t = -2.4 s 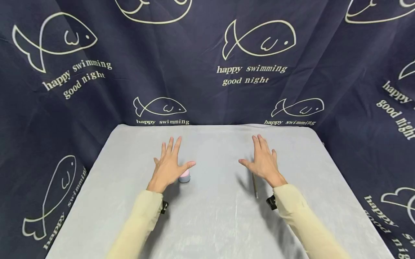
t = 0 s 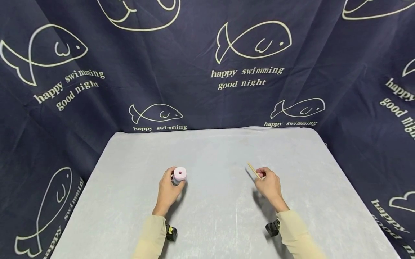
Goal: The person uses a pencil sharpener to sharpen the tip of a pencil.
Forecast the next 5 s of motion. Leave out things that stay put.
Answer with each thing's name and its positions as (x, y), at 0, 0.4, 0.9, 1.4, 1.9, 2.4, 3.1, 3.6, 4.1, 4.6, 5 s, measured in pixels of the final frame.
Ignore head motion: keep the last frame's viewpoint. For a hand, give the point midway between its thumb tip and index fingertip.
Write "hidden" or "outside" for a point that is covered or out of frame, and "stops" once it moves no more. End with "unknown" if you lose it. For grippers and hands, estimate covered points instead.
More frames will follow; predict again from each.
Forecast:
blue and pink pencil sharpener: (179, 176) (183, 172) (189, 171) (194, 170) (201, 170) (205, 173) (207, 177) (207, 178) (208, 179) (205, 177) (200, 175)
yellow pencil: (256, 173) (254, 171) (249, 169) (241, 170) (235, 171) (230, 174) (228, 177) (228, 177) (226, 179) (224, 176) (220, 174)
left hand: (184, 175) (187, 172) (193, 171) (198, 170) (204, 170) (209, 173) (213, 177) (213, 178) (215, 180) (212, 175) (207, 173)
right hand: (262, 176) (260, 174) (257, 173) (250, 173) (243, 174) (238, 176) (234, 179) (233, 179) (231, 181) (230, 178) (228, 176)

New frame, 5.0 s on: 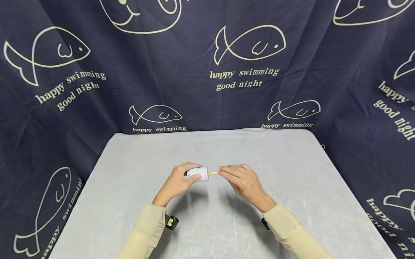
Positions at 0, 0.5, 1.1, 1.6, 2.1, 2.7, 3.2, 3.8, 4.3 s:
blue and pink pencil sharpener: (198, 174) (201, 184) (201, 181) (209, 185) (202, 178) (203, 185) (208, 186) (207, 180) (200, 175)
yellow pencil: (218, 173) (218, 178) (219, 179) (225, 185) (219, 175) (221, 184) (224, 185) (223, 178) (220, 173)
left hand: (205, 172) (205, 181) (210, 180) (216, 186) (209, 176) (213, 181) (217, 183) (215, 178) (210, 171)
right hand: (225, 174) (225, 175) (224, 178) (228, 187) (225, 176) (225, 182) (226, 186) (226, 178) (226, 173)

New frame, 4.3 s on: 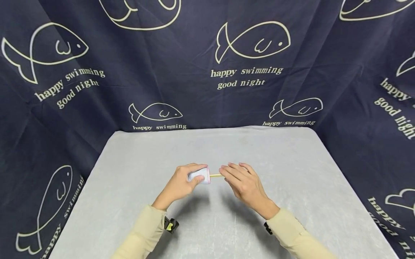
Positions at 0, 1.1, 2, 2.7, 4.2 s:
blue and pink pencil sharpener: (200, 176) (206, 189) (202, 182) (204, 190) (204, 178)
yellow pencil: (220, 175) (224, 187) (222, 181) (223, 187) (221, 176)
left hand: (210, 172) (217, 187) (213, 177) (216, 187) (213, 177)
right hand: (227, 174) (226, 189) (226, 179) (227, 183) (229, 177)

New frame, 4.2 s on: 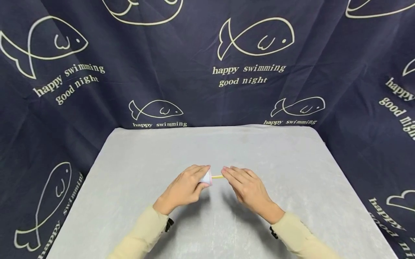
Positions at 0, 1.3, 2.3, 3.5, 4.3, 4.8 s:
blue and pink pencil sharpener: (204, 178) (209, 196) (202, 193) (206, 178) (202, 187) (203, 190)
yellow pencil: (222, 176) (223, 193) (221, 193) (221, 176) (220, 184) (221, 187)
left hand: (214, 177) (217, 193) (215, 190) (214, 176) (214, 185) (215, 190)
right hand: (230, 177) (224, 196) (227, 189) (226, 177) (225, 182) (225, 187)

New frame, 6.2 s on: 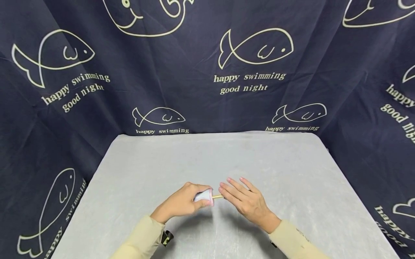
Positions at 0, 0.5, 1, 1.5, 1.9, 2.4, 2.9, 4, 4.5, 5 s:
blue and pink pencil sharpener: (204, 198) (209, 204) (212, 207) (203, 191) (200, 195) (203, 196) (212, 203) (210, 201) (210, 200) (204, 197)
yellow pencil: (222, 196) (226, 202) (227, 204) (221, 190) (220, 194) (222, 195) (227, 200) (227, 200) (228, 198) (223, 198)
left hand: (217, 200) (220, 203) (220, 202) (214, 190) (213, 195) (217, 197) (221, 200) (223, 200) (222, 198) (217, 197)
right hand: (227, 193) (227, 204) (228, 209) (231, 187) (224, 192) (225, 196) (226, 201) (230, 205) (230, 202) (226, 197)

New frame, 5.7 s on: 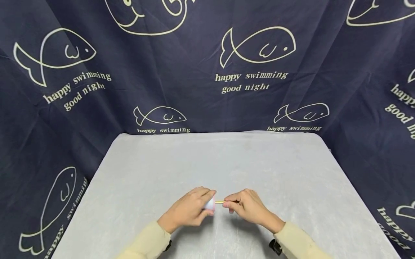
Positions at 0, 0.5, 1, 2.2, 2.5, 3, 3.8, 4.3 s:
blue and pink pencil sharpener: (208, 204) (208, 197) (205, 200) (207, 197) (205, 196) (204, 206) (210, 202) (205, 197)
yellow pencil: (225, 202) (225, 196) (225, 199) (224, 193) (224, 195) (225, 204) (226, 200) (225, 196)
left hand: (219, 204) (219, 196) (220, 203) (218, 195) (218, 194) (221, 203) (221, 200) (219, 196)
right hand: (226, 207) (228, 196) (228, 198) (227, 196) (230, 195) (232, 202) (229, 204) (232, 195)

